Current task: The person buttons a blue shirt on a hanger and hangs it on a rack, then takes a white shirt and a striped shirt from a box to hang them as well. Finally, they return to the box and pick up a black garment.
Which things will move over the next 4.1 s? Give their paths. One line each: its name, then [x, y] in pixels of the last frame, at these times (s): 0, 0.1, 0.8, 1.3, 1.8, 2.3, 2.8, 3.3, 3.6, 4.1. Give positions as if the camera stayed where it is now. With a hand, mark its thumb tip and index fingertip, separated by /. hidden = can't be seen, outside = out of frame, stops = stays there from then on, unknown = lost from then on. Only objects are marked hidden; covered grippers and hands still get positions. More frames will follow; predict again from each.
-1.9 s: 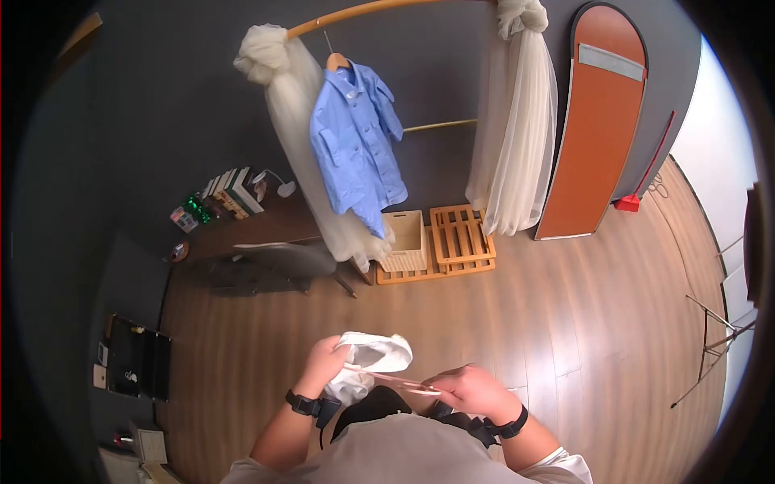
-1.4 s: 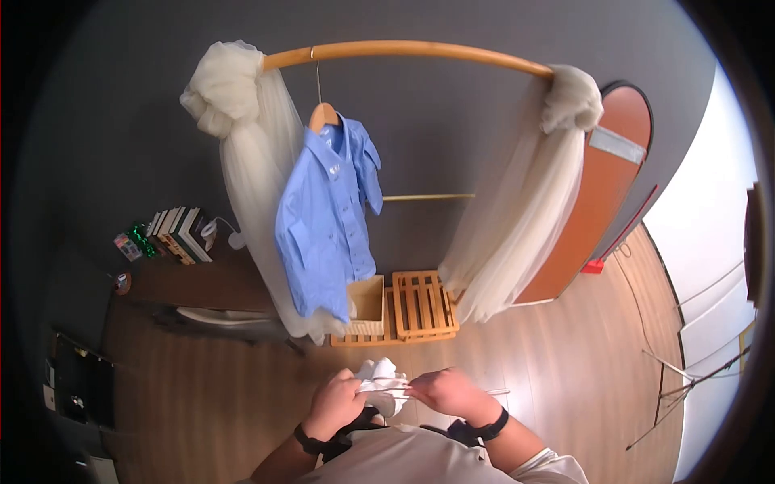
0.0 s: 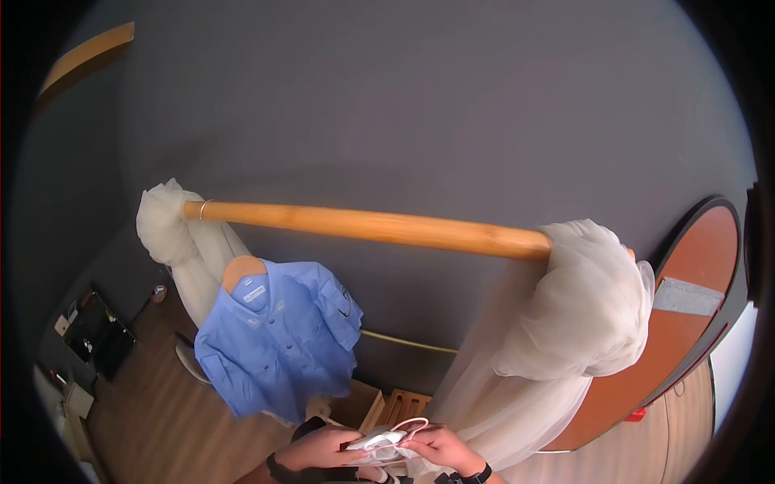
white collared shirt: [380, 448] [377, 447] [386, 418] [384, 397] [392, 403] [405, 417] [375, 412] [379, 407] stops
pink plastic hanger: [395, 444] [394, 444] [421, 416] [428, 403] [406, 397] [402, 410] [376, 378] [358, 387] [356, 385] [344, 388]
left hand: [364, 453]/[359, 447] [363, 450]/[356, 446] [352, 394]/[358, 385] [357, 364]/[354, 363] [395, 395]/[399, 387] [398, 412]/[397, 399] [354, 385]/[354, 376] [337, 388]/[337, 378] [328, 387]/[325, 375] [317, 392]/[317, 384]
right hand: [404, 447]/[401, 443] [403, 447]/[399, 443] [428, 418]/[429, 416] [450, 417]/[447, 414] [406, 406]/[402, 395] [419, 418]/[412, 409] [422, 424]/[429, 409] [442, 400]/[442, 395] [464, 393]/[460, 388] [440, 402]/[453, 379]

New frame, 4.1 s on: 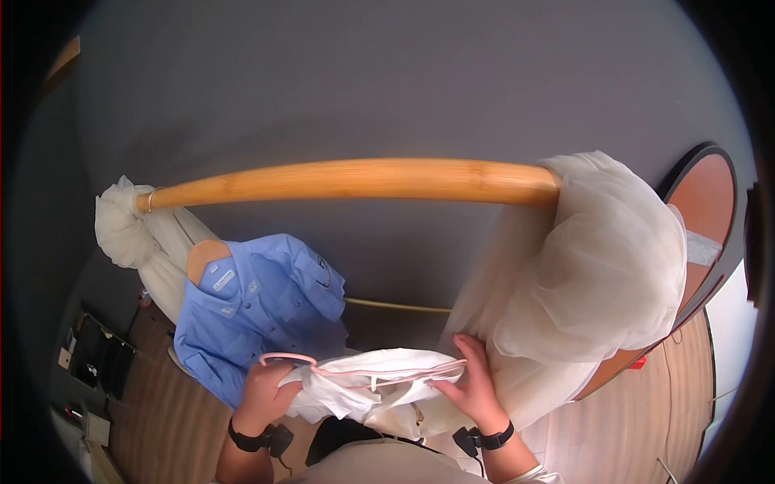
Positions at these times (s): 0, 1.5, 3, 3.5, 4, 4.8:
white collared shirt: [369, 387] [359, 385] [249, 314] [256, 308] stops
pink plastic hanger: [327, 373] [364, 374] [193, 221] [199, 221] [202, 233] [202, 233]
left hand: [298, 382]/[297, 372] [328, 390]/[311, 384] [185, 301]/[179, 307] [186, 295]/[182, 312] [225, 303]/[219, 279] [262, 332]/[257, 328]
right hand: [437, 375]/[448, 348] [421, 400]/[408, 373] [271, 234]/[274, 222] [268, 247]/[264, 210] [280, 295]/[284, 273] [300, 303]/[311, 287]

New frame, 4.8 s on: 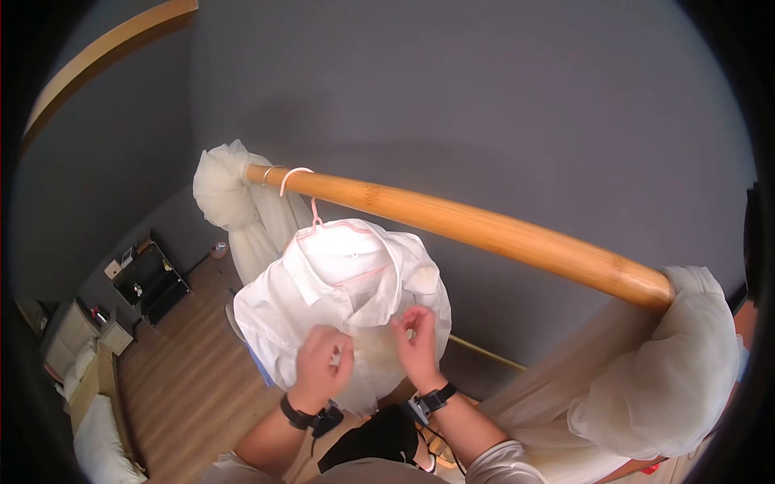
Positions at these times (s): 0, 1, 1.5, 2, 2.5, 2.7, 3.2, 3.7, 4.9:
left hand: [348, 341]/[345, 336] [332, 291]/[306, 278] [333, 333]/[328, 319] [332, 334]/[327, 332] [334, 335]/[339, 328] [333, 336]/[338, 329] [339, 338]/[336, 331] [347, 343]/[346, 335] [359, 336]/[352, 325]
right hand: [391, 322]/[407, 310] [356, 330]/[356, 324] [345, 322]/[344, 322] [354, 332]/[353, 335] [353, 340]/[353, 338] [350, 341]/[351, 337] [354, 343]/[357, 337] [358, 351]/[357, 341] [369, 344]/[369, 335]

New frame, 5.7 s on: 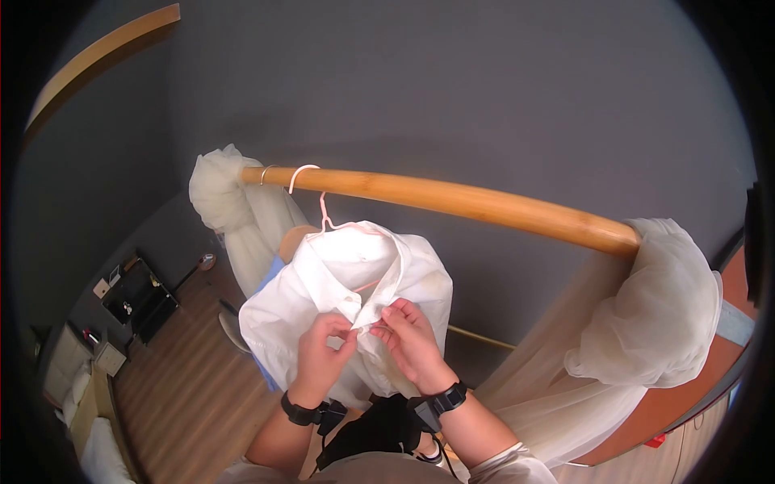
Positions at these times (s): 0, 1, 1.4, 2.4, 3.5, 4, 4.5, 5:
white collared shirt: [349, 312] [356, 314] [353, 314] [332, 306] [314, 309] [316, 314] [326, 314] [338, 307]
left hand: [355, 334]/[344, 321] [347, 291]/[345, 287] [348, 288]/[348, 281] [344, 284]/[348, 272] [323, 289]/[325, 277] [315, 302]/[318, 282] [292, 263]/[288, 254] [284, 305]/[277, 284]
right hand: [385, 309]/[384, 305] [364, 297]/[363, 298] [361, 297]/[358, 298] [352, 288]/[366, 284] [338, 291]/[347, 284] [352, 301]/[357, 288] [392, 237]/[403, 231] [419, 220]/[424, 219]

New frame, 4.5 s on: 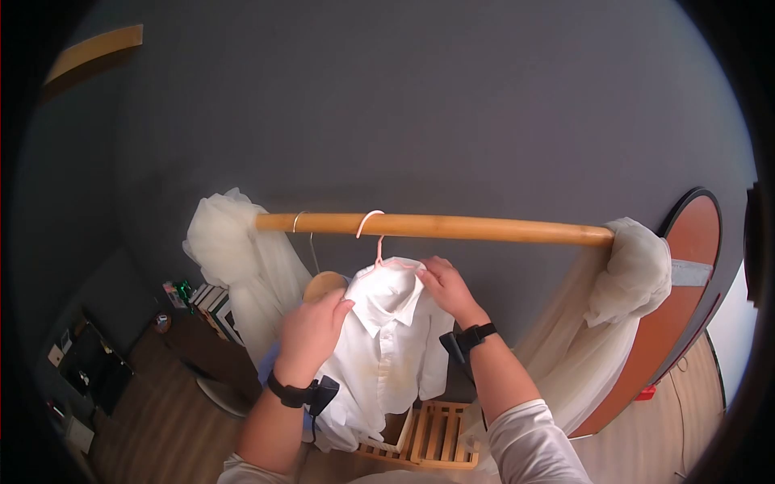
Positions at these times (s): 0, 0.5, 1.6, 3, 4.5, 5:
white collared shirt: [380, 348] [386, 342] [365, 353] [401, 355] [379, 348] [379, 348]
left hand: [348, 307]/[338, 299] [334, 351]/[323, 332] [289, 356]/[286, 350] [294, 357]/[288, 339] [304, 443]/[296, 445] unknown
right hand: [421, 270]/[424, 264] [438, 252]/[435, 251] [373, 253]/[377, 260] [396, 256]/[391, 273] [457, 319]/[460, 308] [437, 475]/[444, 471]

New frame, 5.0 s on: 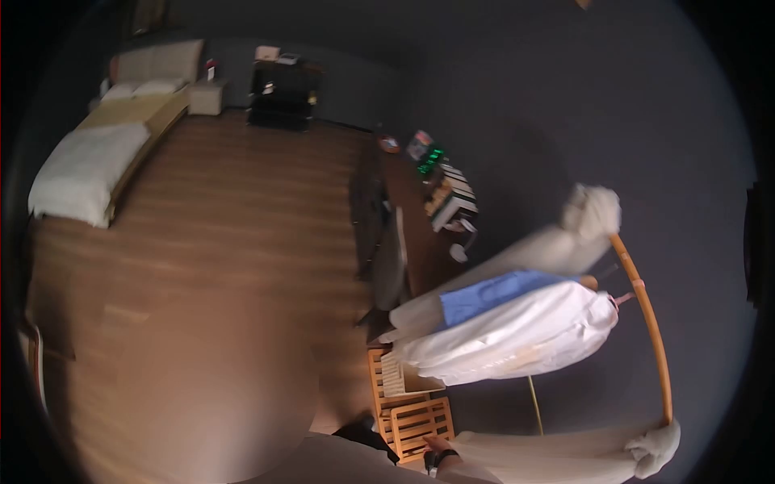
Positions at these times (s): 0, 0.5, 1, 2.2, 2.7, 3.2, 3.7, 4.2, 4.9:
left hand: [160, 476]/[153, 473] [159, 452]/[159, 450] outside unknown
right hand: [422, 435]/[423, 438] [329, 355]/[334, 357] [112, 268]/[115, 262] unknown

